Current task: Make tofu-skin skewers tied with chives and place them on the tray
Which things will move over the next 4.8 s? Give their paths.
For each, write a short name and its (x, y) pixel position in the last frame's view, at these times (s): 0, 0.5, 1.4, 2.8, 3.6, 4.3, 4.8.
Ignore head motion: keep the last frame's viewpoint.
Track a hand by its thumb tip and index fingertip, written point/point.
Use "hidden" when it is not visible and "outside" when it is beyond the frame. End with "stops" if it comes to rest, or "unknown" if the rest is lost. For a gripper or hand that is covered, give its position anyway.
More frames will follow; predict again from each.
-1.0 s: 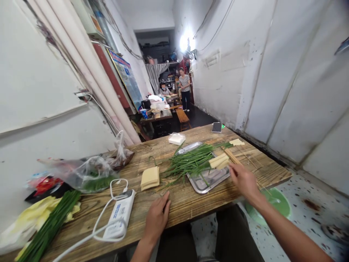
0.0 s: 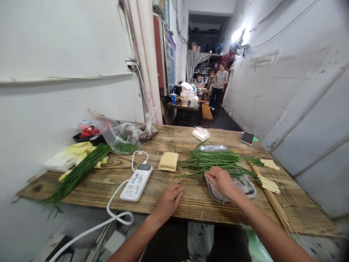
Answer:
single tofu-skin sheet: hidden (168, 157) (169, 157) (185, 192) (177, 187) stops
left hand: (181, 192)/(187, 190) (179, 191)/(186, 189) (180, 192)/(185, 193) (171, 210)/(182, 200) (178, 202)/(181, 197) stops
right hand: (207, 174)/(205, 177) (172, 161)/(171, 163) (171, 157)/(174, 158) (191, 209)/(187, 207) (237, 169)/(234, 171) (225, 162)/(225, 164) (229, 160)/(228, 160)

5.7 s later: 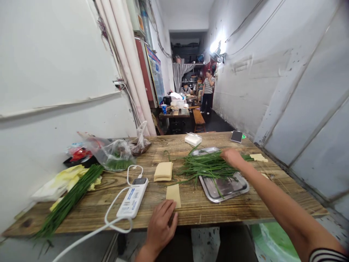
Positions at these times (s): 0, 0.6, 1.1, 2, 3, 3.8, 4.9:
small bunch of chives: (221, 158) (221, 174) (223, 184) (216, 203) (200, 196) (213, 196) (207, 204)
left hand: (173, 212)/(177, 203) (207, 186)/(210, 174) (224, 181)/(220, 195) (230, 188)/(226, 201) (201, 196)/(201, 208) (216, 194)/(213, 211) (207, 204)/(199, 217)
right hand: (223, 158)/(224, 160) (226, 171)/(230, 177) (245, 185)/(243, 167) (232, 199)/(229, 180) (217, 166)/(218, 170) (221, 201)/(216, 189) (215, 205)/(210, 196)

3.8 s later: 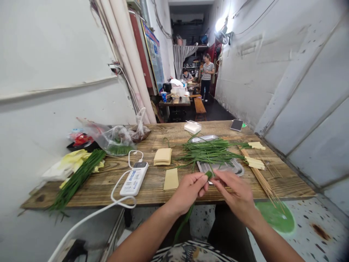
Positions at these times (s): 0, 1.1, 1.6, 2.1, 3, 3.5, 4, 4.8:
small bunch of chives: (207, 177) (202, 185) (203, 191) (216, 223) (194, 176) (187, 175) (182, 176) (161, 175)
left hand: (211, 175)/(207, 190) (202, 184)/(194, 196) (202, 193)/(204, 203) (204, 235)/(211, 223) (189, 181)/(196, 171) (181, 181)/(190, 170) (178, 181)/(186, 172) (159, 177)/(167, 172)
right hand: (215, 181)/(211, 171) (210, 186)/(205, 178) (210, 191)/(206, 194) (236, 231)/(218, 213) (194, 176)/(194, 175) (188, 173)/(187, 172) (183, 177)/(183, 176) (161, 175)/(164, 176)

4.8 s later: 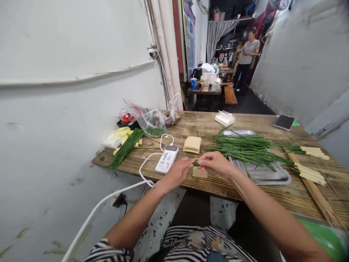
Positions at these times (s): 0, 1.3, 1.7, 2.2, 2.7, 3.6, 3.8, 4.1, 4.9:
single tofu-skin sheet: (200, 172) (200, 164) stops
small bunch of chives: (196, 163) (199, 173) (198, 173) (198, 173) (199, 173) (198, 172) hidden hidden hidden
left hand: (194, 165)/(201, 161) (197, 172)/(200, 172) (196, 174)/(200, 174) (196, 174)/(198, 176) (197, 176)/(197, 175) (198, 171)/(197, 175) (200, 170)/(197, 176) (198, 171)/(198, 172) (202, 170)/(199, 175)
right hand: (197, 163)/(198, 165) (203, 174)/(202, 178) (203, 176)/(202, 178) (204, 178)/(203, 180) (203, 174)/(203, 179) (202, 174)/(201, 173) (202, 176)/(200, 174) (201, 173)/(203, 179) (202, 171)/(202, 173)

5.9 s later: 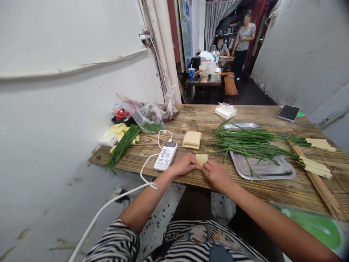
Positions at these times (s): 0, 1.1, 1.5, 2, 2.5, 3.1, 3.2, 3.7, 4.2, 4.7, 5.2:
small bunch of chives: hidden hidden hidden (172, 165) (173, 159) (172, 158) (172, 158) (171, 158) (171, 157) (174, 159) (174, 159)
left hand: (202, 168)/(200, 170) (201, 166)/(199, 171) (199, 166)/(200, 169) (200, 165)/(200, 168) (200, 168)/(202, 169) (200, 166)/(202, 168) (201, 166)/(202, 167) (200, 164)/(201, 167) (198, 165)/(201, 165) stops
right hand: (203, 171)/(201, 171) (202, 168)/(204, 173) (202, 167)/(204, 173) (204, 166)/(203, 170) (203, 166)/(203, 169) (203, 166)/(205, 171) (203, 165)/(205, 171) (204, 165)/(204, 168) (202, 166)/(203, 167) (203, 176)/(201, 166) (201, 181)/(198, 165)

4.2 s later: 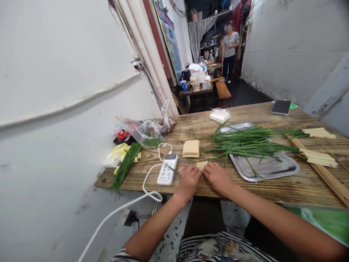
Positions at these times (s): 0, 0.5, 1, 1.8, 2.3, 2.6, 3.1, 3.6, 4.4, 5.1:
single tofu-skin sheet: (202, 166) (203, 165) (202, 166) (202, 163) (201, 162) (200, 162) (202, 164) (201, 162) (210, 169) (211, 169)
small bunch of chives: (172, 169) (175, 171) (175, 170) (176, 169) (174, 166) (173, 165) (173, 163) (174, 163) (179, 173) (180, 174)
left hand: (200, 173)/(202, 173) (199, 178)/(204, 171) (199, 177)/(205, 172) (201, 177)/(204, 167) (201, 171)/(203, 162) (200, 166)/(204, 164) (200, 165)/(203, 166) (198, 163)/(201, 163) (209, 173)/(211, 171) (208, 172)/(212, 171)
right hand: (204, 174)/(205, 174) (206, 184)/(202, 173) (205, 190)/(200, 173) (203, 181)/(200, 167) (204, 175)/(200, 163) (205, 174)/(200, 162) (208, 166)/(203, 165) (205, 162)/(206, 164) (212, 170)/(213, 171) (340, 175)/(339, 182)

